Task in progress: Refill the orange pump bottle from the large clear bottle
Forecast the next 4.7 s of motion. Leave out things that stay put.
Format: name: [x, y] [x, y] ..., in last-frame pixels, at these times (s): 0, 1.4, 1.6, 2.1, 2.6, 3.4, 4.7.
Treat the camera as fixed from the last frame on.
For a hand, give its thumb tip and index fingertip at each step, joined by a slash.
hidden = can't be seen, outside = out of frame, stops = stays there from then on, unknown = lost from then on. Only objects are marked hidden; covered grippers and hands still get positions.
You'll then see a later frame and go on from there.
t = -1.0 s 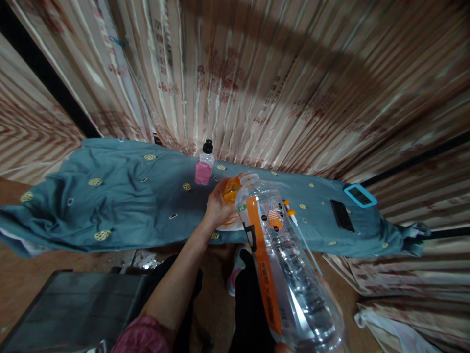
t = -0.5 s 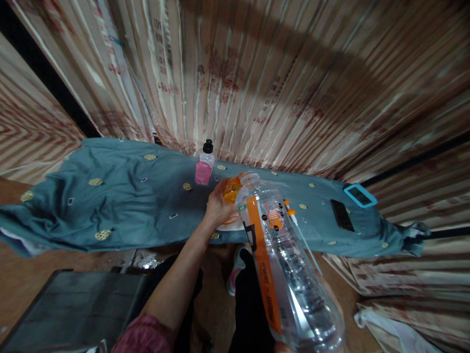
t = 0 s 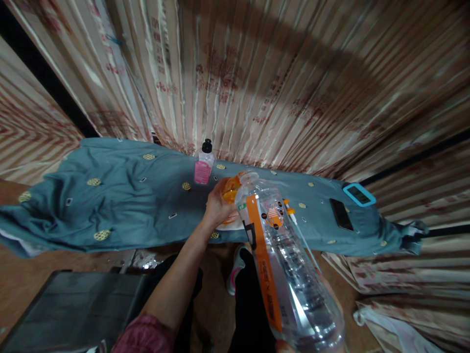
right hand: [267, 316]/[314, 273] [269, 301]/[289, 269] [278, 302]/[301, 268] [288, 302]/[306, 271] [267, 309]/[310, 274] [260, 315]/[303, 271] [285, 323]/[313, 273]

